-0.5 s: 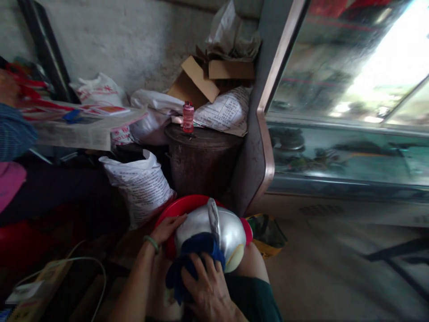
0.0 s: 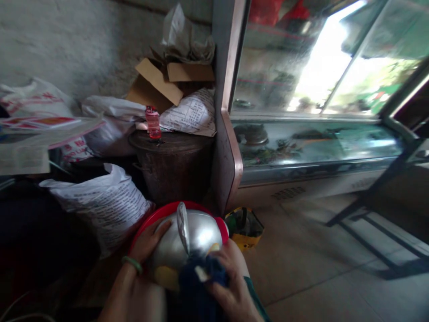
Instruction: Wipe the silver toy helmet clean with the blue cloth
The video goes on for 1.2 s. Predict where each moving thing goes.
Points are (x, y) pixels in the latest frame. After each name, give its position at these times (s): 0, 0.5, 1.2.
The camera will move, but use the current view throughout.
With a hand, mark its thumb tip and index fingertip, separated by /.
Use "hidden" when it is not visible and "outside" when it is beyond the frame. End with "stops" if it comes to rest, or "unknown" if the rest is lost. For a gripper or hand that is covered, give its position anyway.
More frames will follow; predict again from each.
blue cloth: (200, 282) (207, 221) (186, 270)
right hand: (206, 279)/(203, 270) (205, 222)/(210, 216) (187, 271)/(189, 257)

